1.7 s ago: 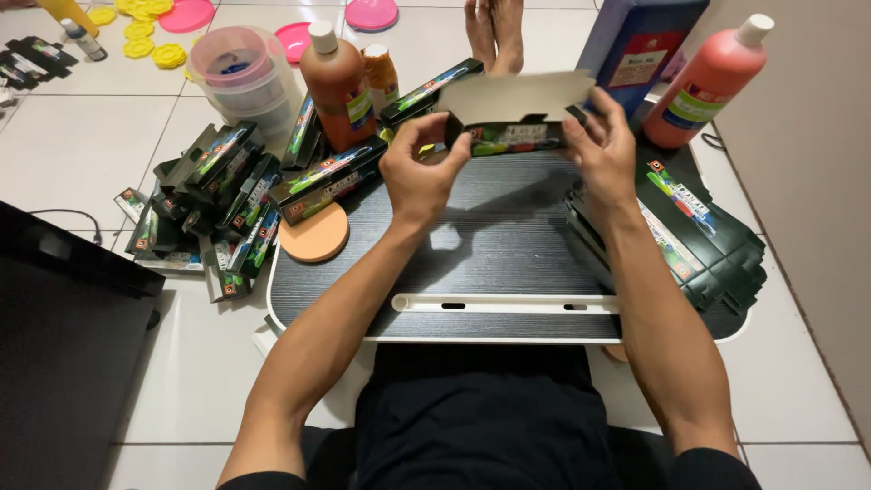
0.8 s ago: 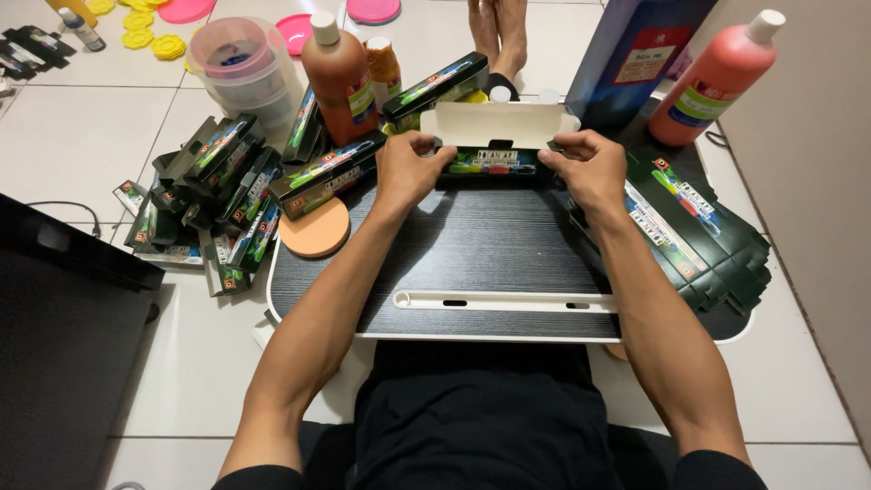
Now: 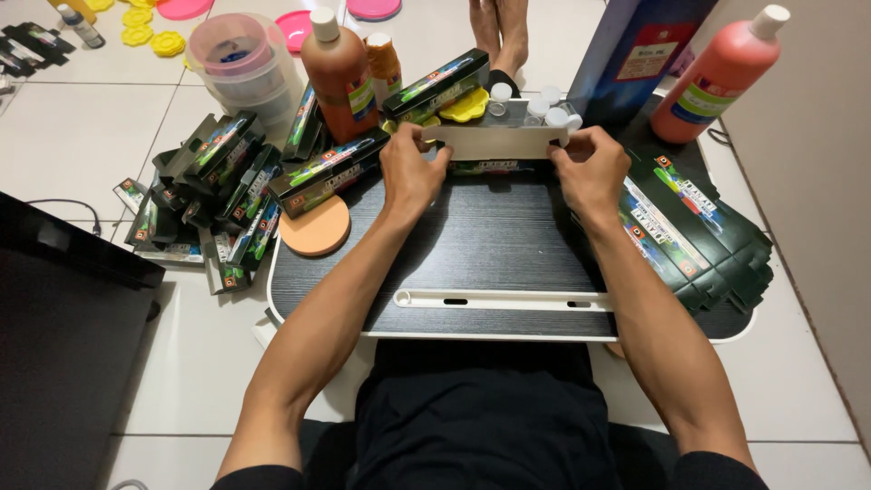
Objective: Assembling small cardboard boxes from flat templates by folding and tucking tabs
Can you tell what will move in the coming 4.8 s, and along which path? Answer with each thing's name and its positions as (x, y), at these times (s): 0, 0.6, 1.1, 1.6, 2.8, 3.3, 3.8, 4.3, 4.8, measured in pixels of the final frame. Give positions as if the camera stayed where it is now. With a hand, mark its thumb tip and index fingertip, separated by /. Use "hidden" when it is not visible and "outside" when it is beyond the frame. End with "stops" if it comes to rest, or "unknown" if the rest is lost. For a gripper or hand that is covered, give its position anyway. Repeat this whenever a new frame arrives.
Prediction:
left hand: (448, 150)/(424, 136) (441, 152)/(432, 124) (439, 152)/(437, 124) (452, 123)/(441, 129) (459, 148)/(451, 136) (462, 155)/(452, 139) (458, 164)/(452, 142) (458, 173)/(452, 145) (438, 172)/(433, 141)
right hand: (552, 147)/(566, 137) (565, 138)/(563, 136) (559, 150)/(566, 142) (557, 137)/(562, 137) (549, 161)/(546, 141) (549, 161)/(549, 141) (551, 163)/(551, 145) (551, 164)/(551, 147) (555, 127)/(563, 133)

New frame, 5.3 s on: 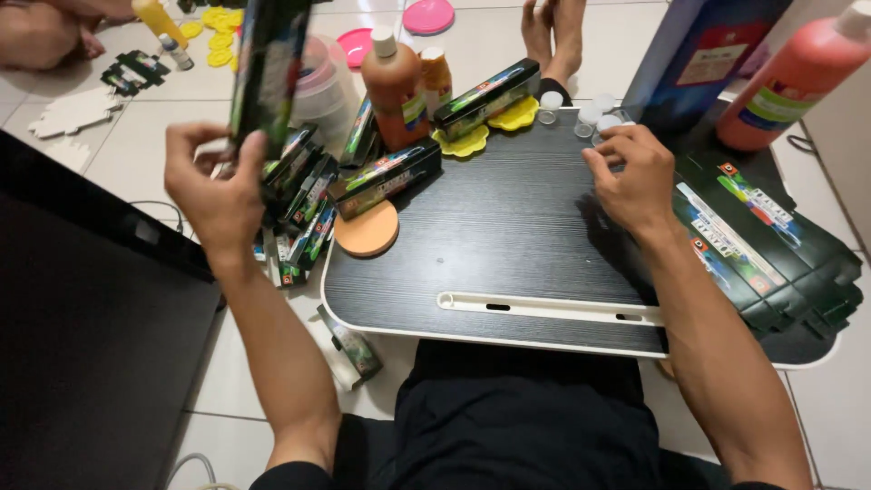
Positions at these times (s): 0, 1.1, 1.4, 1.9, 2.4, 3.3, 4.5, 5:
flat green and white box template: (735, 245) (735, 245) (735, 245) (735, 245) (719, 223) (740, 220) (746, 198) (751, 196)
left hand: (257, 132)/(225, 136) (321, 136)/(306, 135) (546, 185)/(530, 171) (536, 210)/(526, 196) stops
right hand: (587, 149)/(592, 153) (561, 168)/(571, 169) (568, 167)/(576, 168) (624, 213)/(652, 186) (634, 241)/(676, 241) (657, 243)/(668, 217) (704, 211)/(686, 202) (710, 204)/(706, 197)

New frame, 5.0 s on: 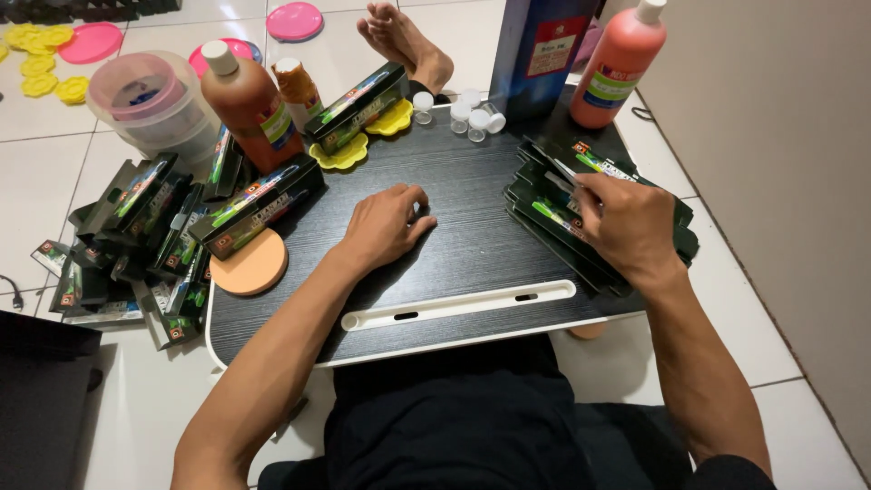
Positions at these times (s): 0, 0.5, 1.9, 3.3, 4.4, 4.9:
flat green and white box template: (608, 184) (657, 81) (412, 197) (411, 189) (406, 196) (405, 204)
left hand: (431, 221)/(423, 207) (434, 208)/(423, 198) (434, 251)/(426, 248) (397, 239)/(397, 228) (436, 242)/(441, 233) (440, 241)/(451, 224)
right hand: (582, 190)/(577, 185) (732, 102)/(728, 100) (467, 230)/(483, 221) (460, 229)/(456, 229) (469, 224)/(465, 215) (484, 229)/(471, 210)

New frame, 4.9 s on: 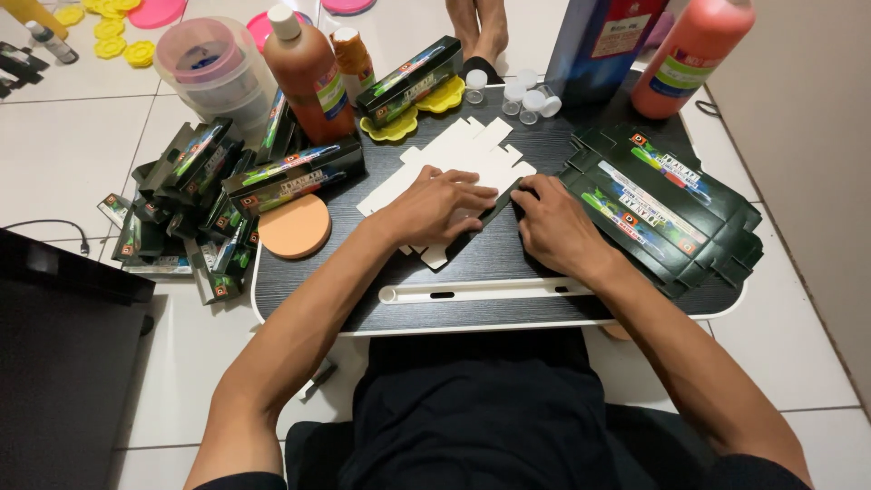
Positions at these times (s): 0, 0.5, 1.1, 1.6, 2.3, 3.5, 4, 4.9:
right hand: (525, 217)/(513, 196) (528, 219)/(516, 197) (501, 241)/(490, 221) (482, 260)/(470, 246) (465, 279)/(447, 270) (509, 216)/(511, 197) (519, 211)/(515, 193) (518, 221)/(513, 199)

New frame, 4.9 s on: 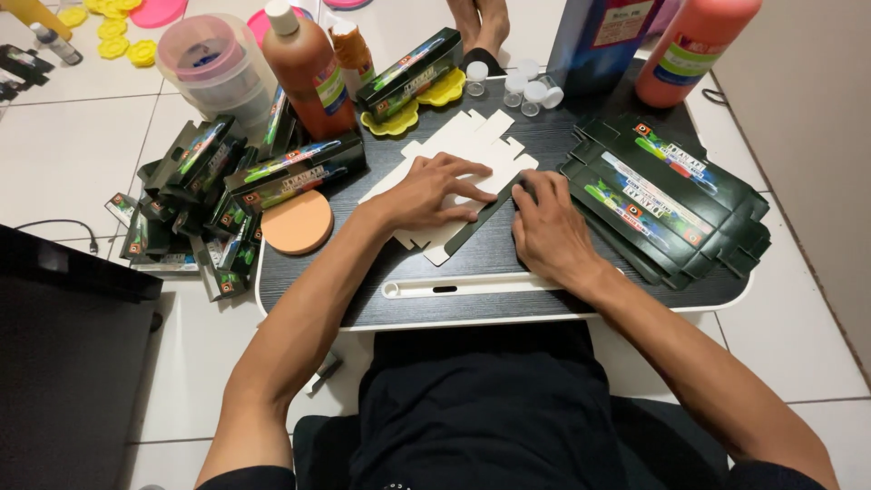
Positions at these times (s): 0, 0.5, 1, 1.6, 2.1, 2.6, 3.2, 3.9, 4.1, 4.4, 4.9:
left hand: (478, 218)/(492, 202) (478, 219)/(486, 196) (479, 220)/(484, 195) (478, 221)/(485, 195) (488, 212)/(478, 192) (484, 207)/(480, 195) (464, 190)/(469, 170) (456, 194)/(462, 187) stops
right hand: (521, 213)/(516, 191) (498, 233)/(489, 215) (477, 257)/(464, 243) (468, 273)/(444, 256) (512, 195)/(515, 186) (504, 174)/(507, 153) (488, 191)/(483, 171) (488, 193)/(491, 176) (487, 194)/(488, 177) (483, 209)/(482, 181) (474, 219)/(474, 194)

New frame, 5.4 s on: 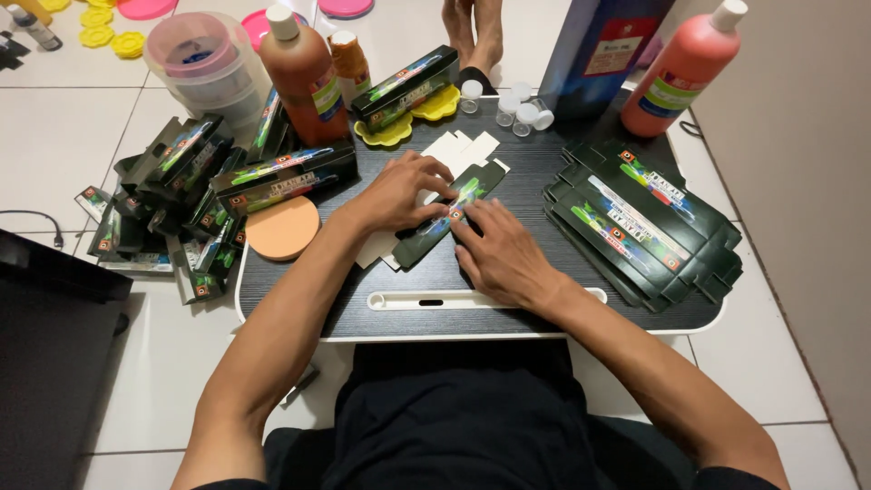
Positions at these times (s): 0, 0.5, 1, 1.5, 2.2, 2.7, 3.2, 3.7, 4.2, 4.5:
right hand: (455, 249)/(450, 220) (437, 256)/(442, 240) (436, 267)/(434, 250) (431, 277)/(419, 263) (439, 258)/(434, 252) (468, 219)/(468, 221) (473, 206)/(475, 203) (473, 205)/(486, 187) (449, 235)/(462, 225) (428, 276)/(432, 263)

